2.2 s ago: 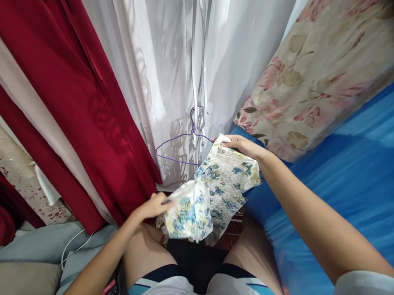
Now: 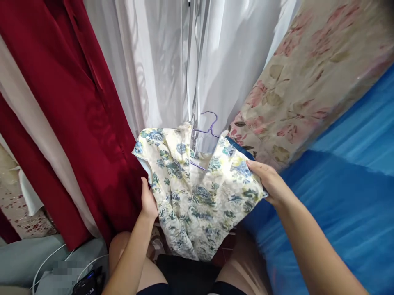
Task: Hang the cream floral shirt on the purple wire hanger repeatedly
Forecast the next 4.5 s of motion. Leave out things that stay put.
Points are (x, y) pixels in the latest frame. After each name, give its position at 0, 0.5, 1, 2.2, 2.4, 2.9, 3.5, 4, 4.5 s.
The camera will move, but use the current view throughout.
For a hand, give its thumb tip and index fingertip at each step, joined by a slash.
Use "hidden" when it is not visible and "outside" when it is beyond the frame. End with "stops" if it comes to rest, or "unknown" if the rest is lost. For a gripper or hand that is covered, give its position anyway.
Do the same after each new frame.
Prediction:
cream floral shirt: (196, 197) (198, 202) (191, 195) (196, 195) (192, 197) (196, 183) (218, 202) (202, 241) (206, 219)
purple wire hanger: (208, 143) (197, 153) stops
left hand: (149, 178)/(165, 173) (167, 207)/(165, 202) (167, 212)/(163, 207) (189, 204)/(190, 201) (196, 166)/(200, 163) (145, 155)/(148, 155) (185, 200)/(187, 200) (198, 207)/(198, 197) (164, 202)/(164, 206)
right hand: (243, 165)/(237, 167) (253, 187)/(258, 182) (189, 213)/(190, 219) (202, 165)/(201, 171) (203, 168)/(202, 173) (195, 187)/(198, 194) (232, 209)/(231, 211) (202, 217)/(200, 226) (220, 186)/(229, 197)

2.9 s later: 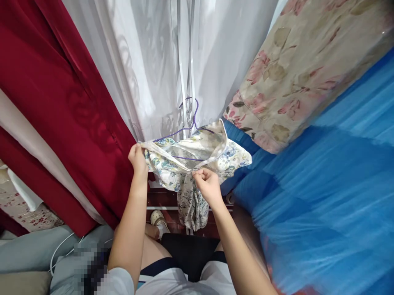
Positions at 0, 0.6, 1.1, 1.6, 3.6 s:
cream floral shirt: (194, 168) (217, 185) (202, 222) (205, 201) (191, 180)
left hand: (139, 144)/(143, 144) (184, 186)/(186, 186) (197, 191)/(196, 182) (163, 189)/(164, 192) (147, 150)/(145, 145)
right hand: (193, 172)/(196, 179) (230, 190)/(229, 192) (201, 200)/(200, 208) (218, 170)/(227, 180) (242, 147)/(222, 154)

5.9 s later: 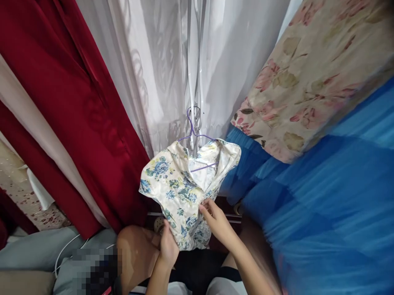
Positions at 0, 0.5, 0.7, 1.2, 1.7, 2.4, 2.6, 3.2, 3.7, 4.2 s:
cream floral shirt: (186, 190) (190, 185) (193, 184) (190, 186) (187, 184) (212, 202) (210, 230) (246, 188) (243, 181) (202, 192)
left hand: (176, 219)/(177, 209) (189, 220)/(185, 211) (196, 220)/(198, 221) (188, 206)/(188, 199) (169, 145)/(170, 145) (194, 186)/(196, 187) (218, 194)/(219, 187) (213, 202)/(212, 197) (221, 193)/(222, 195) (165, 189)/(164, 188)
right hand: (201, 207)/(202, 210) (197, 217)/(203, 226) (196, 205)/(199, 215) (197, 157)/(196, 163) (191, 170)/(193, 175) (209, 210)/(208, 208) (211, 217)/(208, 217) (246, 157)/(247, 159) (251, 150)/(249, 151) (223, 154)/(217, 151)

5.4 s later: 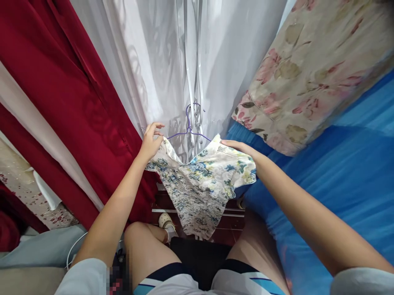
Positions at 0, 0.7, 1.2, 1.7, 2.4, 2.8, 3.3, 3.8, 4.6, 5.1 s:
cream floral shirt: (200, 182) (190, 195) (152, 226) (197, 177) (198, 185) (196, 186) (197, 188) (208, 180) (204, 193) (208, 181)
purple wire hanger: (190, 142) (164, 146) (173, 182) (217, 125) (204, 147) stops
left hand: (160, 139)/(164, 131) (159, 145)/(161, 146) (207, 175)/(210, 159) unknown

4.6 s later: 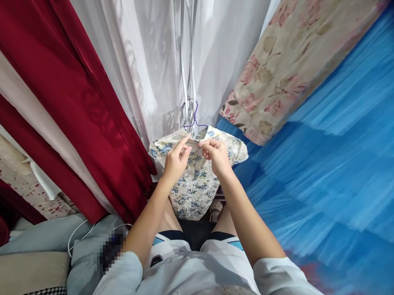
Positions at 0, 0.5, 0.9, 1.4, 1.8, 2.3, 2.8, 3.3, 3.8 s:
cream floral shirt: (196, 172) (199, 165) (204, 171) (210, 200) (218, 204) (185, 171) (193, 176) (201, 174) (199, 172)
left hand: (191, 152)/(193, 144) (166, 129)/(168, 130) (162, 158)/(162, 162) (211, 175)/(213, 172) (199, 197)/(193, 200) (149, 146)/(153, 142) (169, 142)/(172, 138) (164, 135)/(163, 133) (161, 142)/(159, 147)
right hand: (200, 144)/(202, 149) (197, 163)/(201, 167) (203, 173)/(207, 180) (206, 182)/(206, 187) (229, 184)/(224, 184) (207, 147)/(206, 149) (221, 156)/(227, 138) (238, 141)/(236, 151) (228, 143)/(222, 142)

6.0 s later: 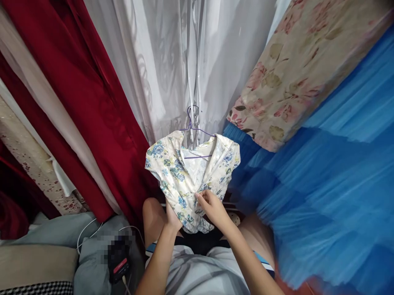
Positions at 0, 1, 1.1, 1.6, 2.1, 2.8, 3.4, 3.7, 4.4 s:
cream floral shirt: (191, 182) (192, 177) (191, 176) (193, 174) (192, 175) (199, 171) (195, 176) (207, 188) (226, 206)
left hand: (168, 192)/(184, 186) (201, 203)/(202, 205) (201, 203)/(200, 207) (195, 198)/(194, 201) (192, 143)/(195, 142) (164, 149)/(153, 145) (170, 162)/(169, 161) (201, 178)/(202, 173) (212, 206)/(205, 207)
right hand: (197, 195)/(200, 201) (199, 180)/(201, 187) (199, 157)/(200, 163) (197, 140)/(196, 144) (194, 151)/(196, 155) (198, 186)/(200, 189) (197, 186)/(196, 189) (197, 190)/(197, 179) (235, 184)/(236, 186)

